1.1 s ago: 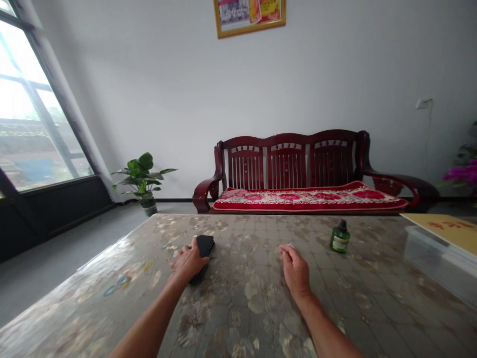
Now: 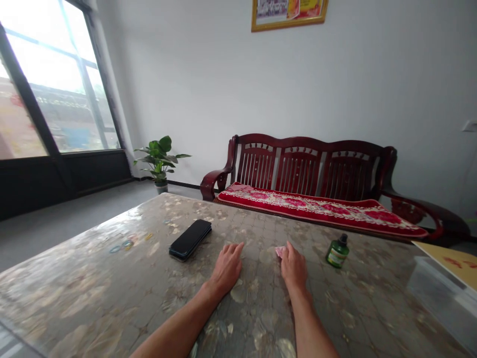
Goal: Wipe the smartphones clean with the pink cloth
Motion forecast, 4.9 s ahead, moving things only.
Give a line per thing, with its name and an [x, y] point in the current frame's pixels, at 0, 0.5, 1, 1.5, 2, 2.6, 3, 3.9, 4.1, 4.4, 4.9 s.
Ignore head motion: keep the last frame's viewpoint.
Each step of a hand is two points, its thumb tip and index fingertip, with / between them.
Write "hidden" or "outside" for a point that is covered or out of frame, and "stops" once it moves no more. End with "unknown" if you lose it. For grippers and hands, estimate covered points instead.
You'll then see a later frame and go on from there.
small pink cloth: [280, 253] [280, 254] [284, 250] [278, 251] [258, 263] [256, 256] [252, 247] [248, 249] [252, 251] [263, 252] [284, 244]
green spray bottle with black top: [338, 253] [338, 253] [338, 253] [338, 253] [338, 253] [338, 253] [338, 253] [298, 269] stops
left hand: [236, 261]/[244, 245] [239, 263]/[251, 249] [238, 262]/[250, 253] [246, 262]/[255, 253] [265, 255]/[265, 261] [260, 248]/[270, 250] [257, 242]/[261, 241] [254, 242]/[255, 239] [256, 241]/[259, 240] [265, 239]/[267, 239] [284, 228]/[288, 232]
right hand: [287, 250]/[287, 243] [285, 254]/[286, 247] [287, 250]/[285, 248] [285, 247]/[283, 243] [262, 257]/[266, 241] [263, 251]/[269, 240] [333, 253]/[362, 251] [296, 278]/[296, 257] [300, 277]/[303, 252] [328, 251]/[330, 241] [304, 232]/[300, 234]

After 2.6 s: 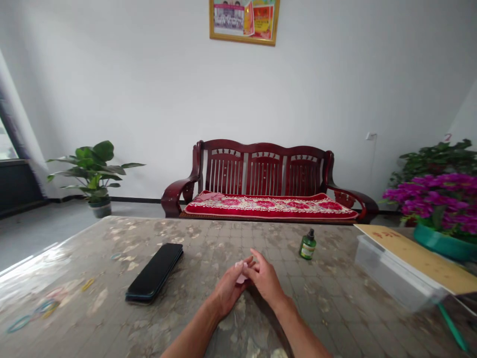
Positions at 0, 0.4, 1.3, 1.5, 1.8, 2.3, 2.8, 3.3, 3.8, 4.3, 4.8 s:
small pink cloth: [241, 272] [236, 264] [233, 267] [238, 268] [248, 266] [267, 253] [265, 261] [259, 262] [254, 258] stops
green spray bottle with black top: [307, 246] [307, 246] [281, 273] [281, 272] [281, 272] [280, 272] stops
left hand: [244, 262]/[252, 261] [240, 255]/[242, 252] [237, 257]/[237, 252] [239, 255]/[241, 253] [247, 251]/[249, 250] [264, 235]/[268, 238] [264, 244]/[266, 246] [258, 245]/[261, 247] [248, 243]/[255, 243] stops
right hand: [246, 264]/[249, 249] [305, 247]/[325, 240] [280, 282]/[277, 260] [283, 280]/[282, 254] [304, 249]/[304, 239] [282, 234]/[277, 237] [281, 260]/[284, 252] [281, 260]/[278, 248] [282, 249]/[272, 244] [284, 243]/[278, 236] [268, 241]/[264, 242]

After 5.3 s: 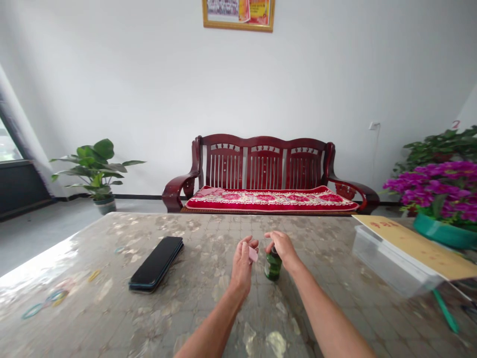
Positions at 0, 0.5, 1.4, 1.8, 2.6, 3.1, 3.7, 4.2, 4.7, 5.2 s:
small pink cloth: [252, 254] [247, 257] [236, 259] [238, 260] [235, 259] [244, 260] [239, 265] [238, 268] [239, 266] [237, 274]
left hand: [246, 241]/[250, 238] [238, 243]/[249, 242] [236, 252]/[248, 246] [236, 256]/[249, 248] [234, 254]/[247, 247] [240, 257]/[249, 257] [228, 250]/[246, 256] [232, 254]/[242, 260] [237, 260]/[241, 260] [228, 252]/[241, 244]
right hand: [269, 231]/[264, 236] [274, 258]/[271, 251] [250, 253]/[245, 252] [237, 263]/[238, 264] [241, 262]/[239, 271] [245, 263]/[243, 266] [244, 264]/[244, 264] [247, 269]/[244, 270] [246, 262]/[247, 265] [247, 258]/[247, 253]

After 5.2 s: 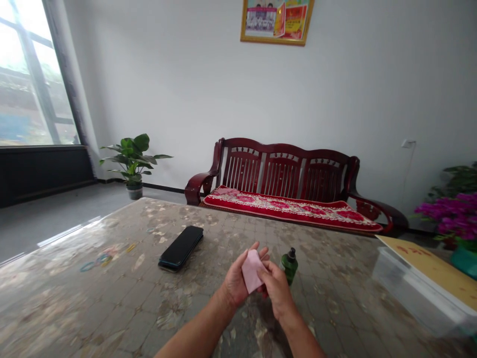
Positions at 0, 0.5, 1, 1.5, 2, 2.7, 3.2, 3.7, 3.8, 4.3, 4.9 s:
small pink cloth: [253, 271] [250, 249] [254, 252] [259, 248] [266, 248] [266, 247] [264, 247] [259, 249] [257, 249] [252, 252] [249, 252]
left hand: [246, 248]/[257, 244] [245, 231]/[249, 226] [249, 234]/[254, 229] [252, 229]/[258, 225] [258, 229]/[267, 226] [257, 228]/[266, 223] [255, 228]/[264, 225] [250, 230]/[258, 225] [248, 231]/[256, 225] [244, 233]/[252, 227] [241, 234]/[249, 228]
right hand: [263, 257]/[262, 254] [299, 252]/[299, 242] [286, 257]/[285, 250] [287, 234]/[282, 239] [285, 241]/[280, 238] [286, 245]/[279, 240] [286, 243]/[278, 242] [285, 244]/[278, 243] stops

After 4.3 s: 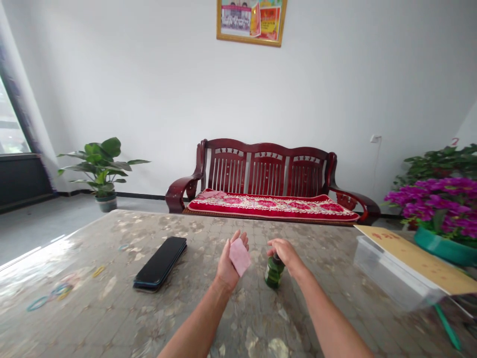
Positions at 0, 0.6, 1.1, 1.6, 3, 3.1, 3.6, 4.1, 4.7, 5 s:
small pink cloth: [239, 257] [237, 257] [235, 255] [222, 263] [237, 268] [240, 264] [244, 266] [246, 260] [244, 261] [242, 271]
green spray bottle with black top: [274, 271] [274, 271] [274, 269] [277, 265] [327, 261] stops
left hand: [230, 238]/[238, 231] [228, 239]/[236, 231] [224, 237]/[233, 230] [213, 245]/[220, 235] [230, 253]/[235, 243] [233, 255]/[231, 244] [243, 270]/[240, 255] [242, 263]/[240, 262] [237, 262]/[239, 262] [239, 267]/[241, 268]
right hand: [272, 244]/[266, 245] [272, 244]/[266, 246] [270, 239]/[266, 244] [273, 271]/[277, 251] [241, 262]/[239, 262] [244, 258]/[243, 258] [247, 260]/[248, 248] [247, 258]/[247, 260] [254, 249]/[244, 257] [243, 265]/[239, 263]

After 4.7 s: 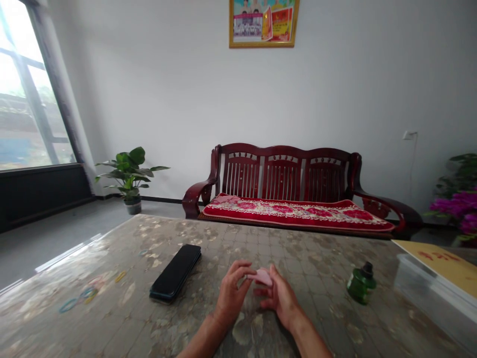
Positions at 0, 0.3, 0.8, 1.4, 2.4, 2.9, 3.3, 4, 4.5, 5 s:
black smartphone with blue edge: [177, 271] [177, 271] [177, 271] [180, 270] [247, 286] [254, 294] [255, 304] stops
small pink cloth: [261, 277] [259, 289] [267, 276] [269, 278] [285, 275] [282, 276] [279, 273] [258, 295] [254, 283] [251, 275]
left hand: [253, 278]/[255, 278] [255, 284]/[258, 286] [209, 254]/[210, 241] [189, 265]/[184, 252] [252, 296]/[249, 267] [262, 295]/[255, 274] [260, 304]/[254, 288] [250, 341]/[259, 322] [253, 340]/[259, 326] [254, 343]/[259, 326]
right hand: [271, 264]/[260, 271] [260, 283]/[255, 279] [267, 279]/[267, 272] [269, 283]/[268, 267] [285, 272]/[287, 261] [281, 273]/[285, 262] [278, 274]/[281, 272] [264, 295]/[257, 300] [259, 283]/[253, 290] [256, 275]/[249, 281]

